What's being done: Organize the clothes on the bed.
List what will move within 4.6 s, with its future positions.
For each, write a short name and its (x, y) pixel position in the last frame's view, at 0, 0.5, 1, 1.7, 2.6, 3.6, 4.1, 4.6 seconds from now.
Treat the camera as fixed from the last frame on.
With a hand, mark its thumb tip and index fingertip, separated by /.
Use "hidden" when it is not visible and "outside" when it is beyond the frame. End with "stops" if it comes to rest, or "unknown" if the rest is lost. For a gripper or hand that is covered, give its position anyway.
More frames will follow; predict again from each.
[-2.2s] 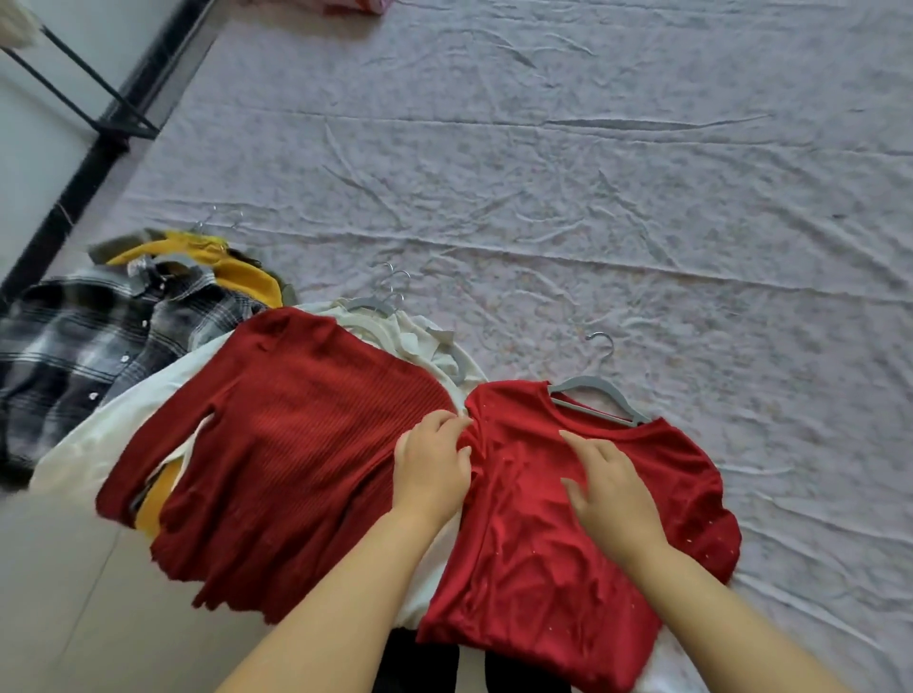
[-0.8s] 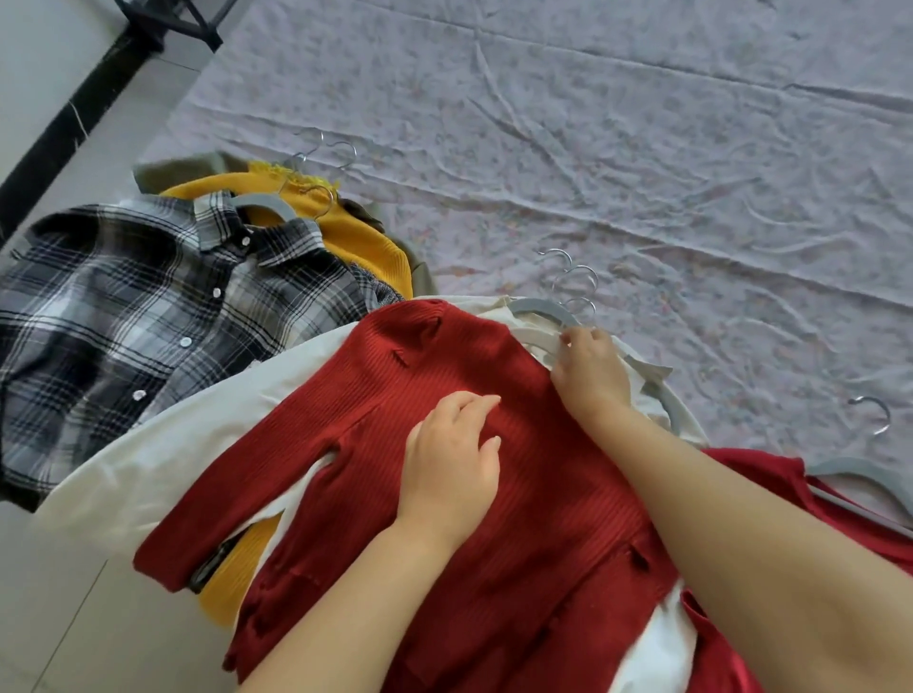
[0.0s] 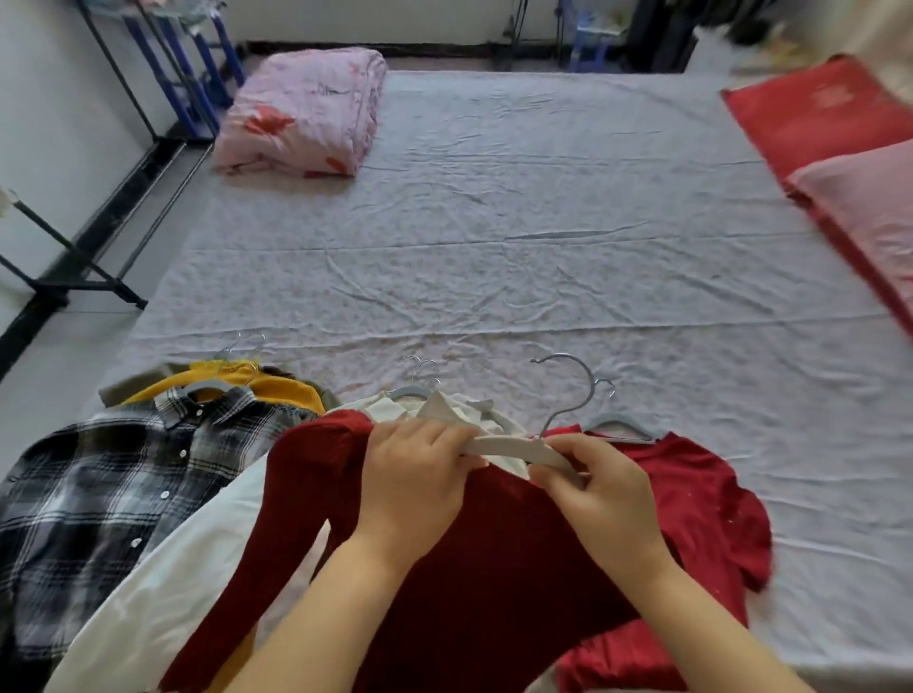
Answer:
dark red ribbed sweater on hanger: (478, 579) outside outside outside (817, 502) stops
left hand: (480, 458)/(474, 439) outside outside outside (856, 426)/(829, 405) (598, 573)/(572, 530) (433, 571)/(415, 528) (373, 445)/(364, 418)
right hand: (530, 471)/(527, 454) outside outside outside outside/(911, 415) (696, 559)/(673, 523) (541, 547)/(522, 515) (427, 425)/(420, 411)

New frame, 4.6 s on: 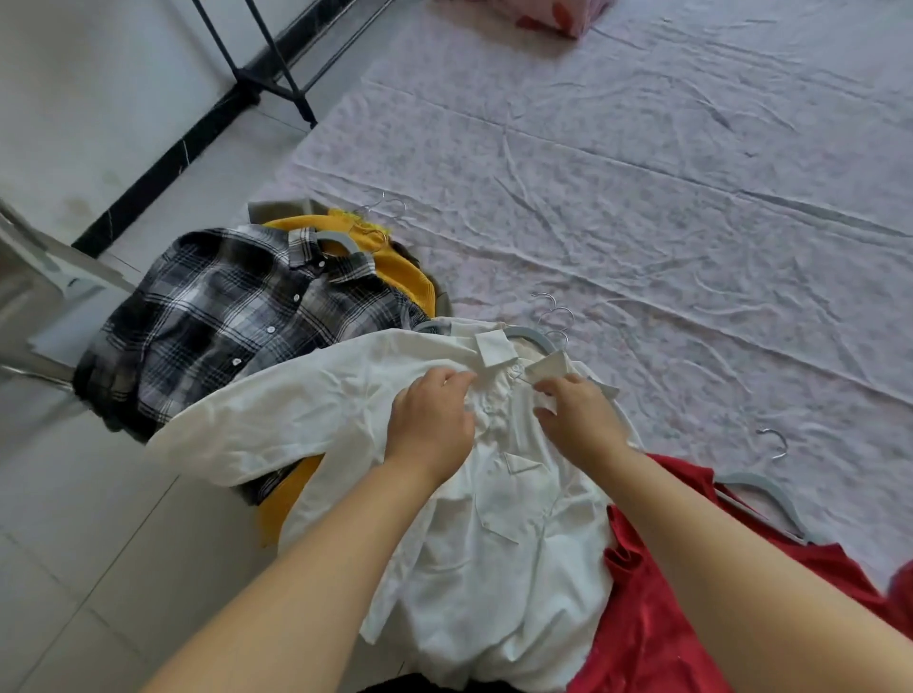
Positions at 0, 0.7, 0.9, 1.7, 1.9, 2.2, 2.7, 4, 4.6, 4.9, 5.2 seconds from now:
plain white collared shirt on hanger: (485, 507) (485, 507) (485, 507) (485, 507) (485, 507) (485, 507) (477, 494) (494, 492) (482, 505) (423, 560) outside
left hand: (469, 403)/(471, 365) (482, 377)/(484, 353) (481, 384)/(483, 361) (483, 401)/(488, 376) (483, 404)/(488, 379) (473, 420)/(479, 397) (473, 416)/(478, 395) (496, 421)/(502, 402) (506, 346)/(509, 311) (469, 432)/(475, 383) outside/(389, 618)
right hand: (536, 402)/(535, 380) (539, 347)/(539, 347) (548, 350)/(550, 343) (554, 343)/(561, 334) (542, 362)/(544, 342) (527, 371)/(525, 370) (543, 370)/(542, 367) (549, 358)/(550, 377) (546, 369)/(549, 382) (530, 446)/(524, 465) outside

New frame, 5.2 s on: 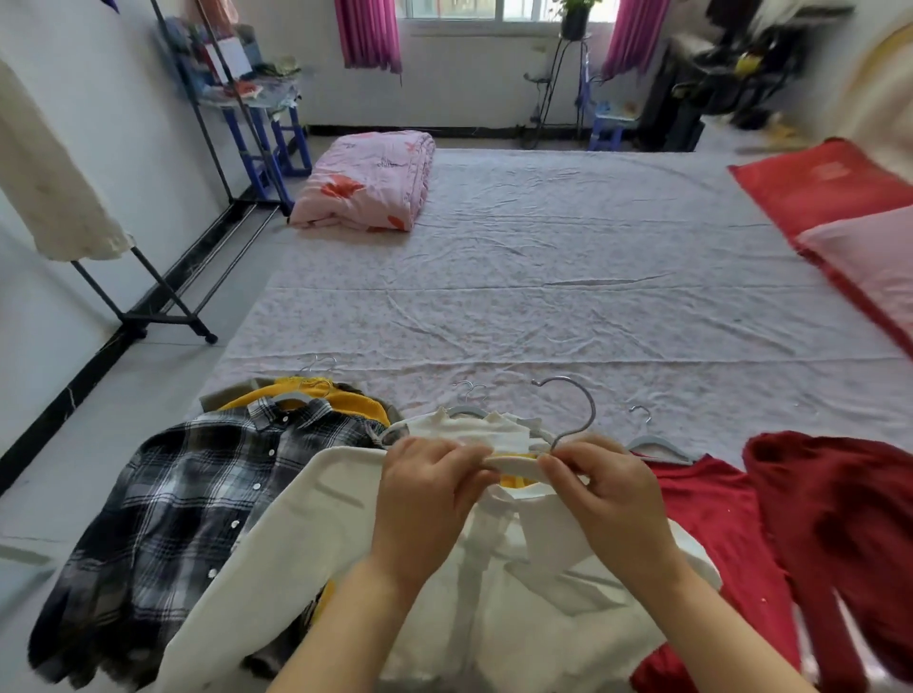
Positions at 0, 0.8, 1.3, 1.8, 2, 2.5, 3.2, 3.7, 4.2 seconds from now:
plain white collared shirt on hanger: (485, 600) outside outside outside outside outside outside outside outside
left hand: (497, 464)/(487, 451) outside unknown
right hand: (540, 456)/(540, 471) outside unknown

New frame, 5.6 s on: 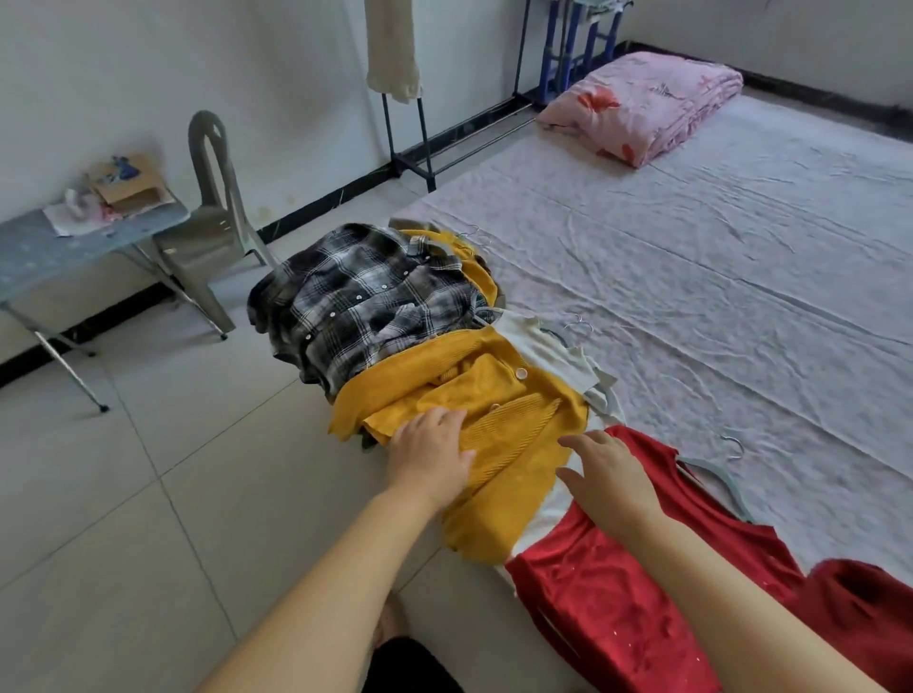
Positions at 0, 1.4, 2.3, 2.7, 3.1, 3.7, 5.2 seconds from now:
yellow cardigan with white top on hanger: (485, 429) (485, 429) (495, 426) (489, 388) (451, 380) (441, 534) outside
left hand: (475, 439)/(463, 397) (513, 298)/(520, 284) (525, 318)/(533, 304) (535, 283)/(545, 266) (499, 298)/(515, 283) (483, 499)/(520, 481) outside
right hand: (555, 462)/(556, 428) (551, 323)/(560, 320) (568, 323)/(572, 321) (554, 299)/(558, 290) (514, 309)/(547, 282) (522, 571)/(552, 567) outside

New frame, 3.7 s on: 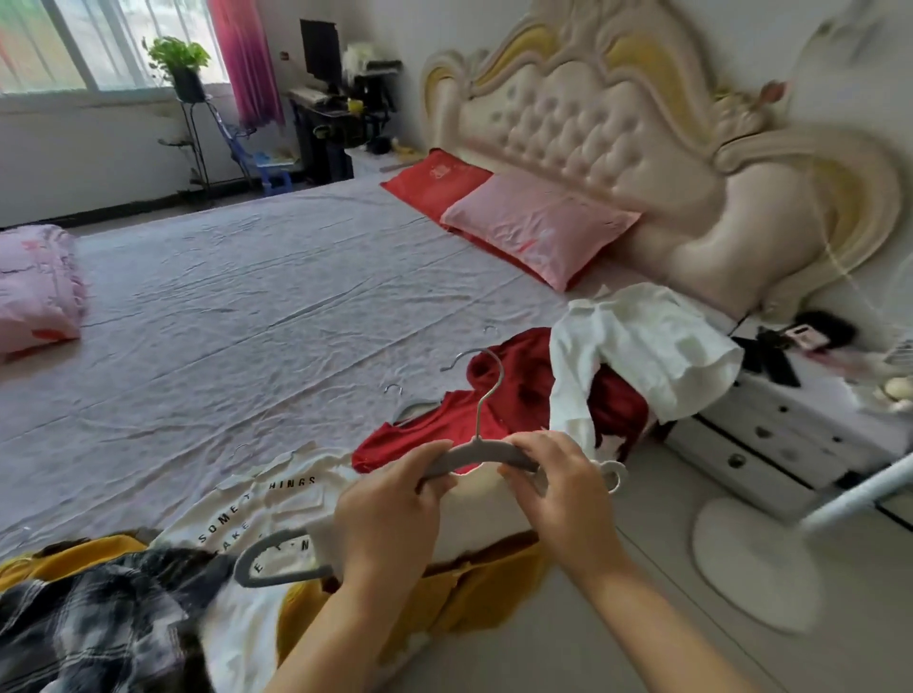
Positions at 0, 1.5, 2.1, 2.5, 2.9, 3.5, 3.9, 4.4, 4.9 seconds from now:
yellow cardigan with white top on hanger: (449, 579) (605, 360) (567, 375) (548, 387) stops
left hand: (452, 489)/(452, 446) (581, 279)/(577, 271) (525, 312)/(507, 308) (512, 315)/(493, 313) (496, 320)/(473, 317) (427, 459)/(392, 455) (340, 544)/(293, 546) (221, 516)/(185, 513) (223, 491)/(204, 483)
right hand: (501, 470)/(502, 444) (603, 276)/(600, 267) (540, 313)/(533, 308) (531, 313)/(522, 310) (514, 315)/(502, 311) (470, 419)/(450, 408) (403, 473)/(382, 460) (291, 469)/(280, 458) (279, 452)/(275, 448)

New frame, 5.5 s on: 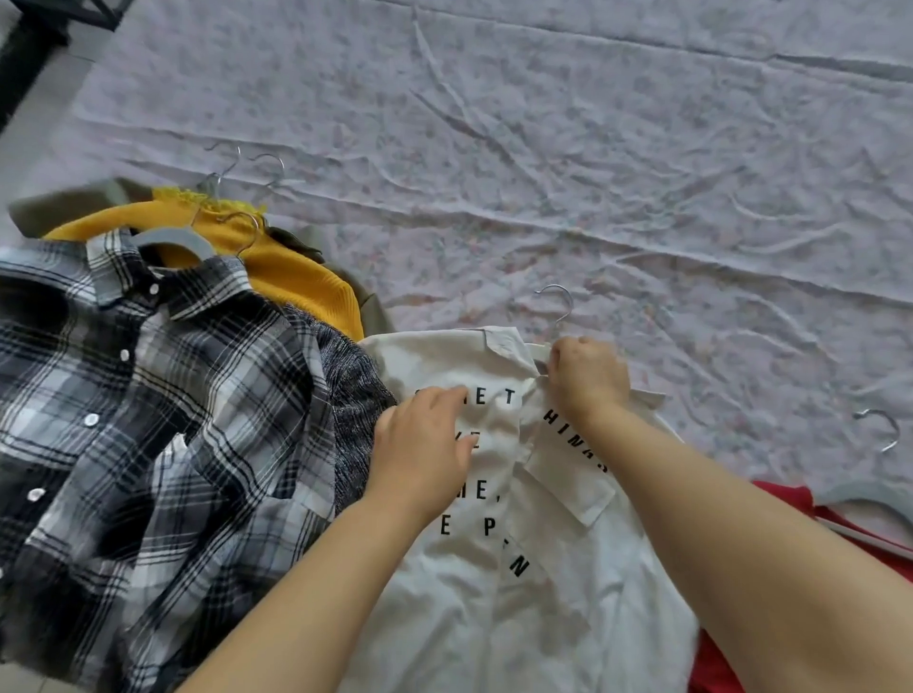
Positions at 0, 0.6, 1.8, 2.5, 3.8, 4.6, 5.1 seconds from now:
white shirt with black lettering on hanger: (521, 536) (543, 617) hidden hidden hidden outside outside
left hand: (474, 419)/(466, 372) (512, 423)/(503, 332) unknown
right hand: (566, 355)/(562, 356) (621, 438)/(625, 442) unknown

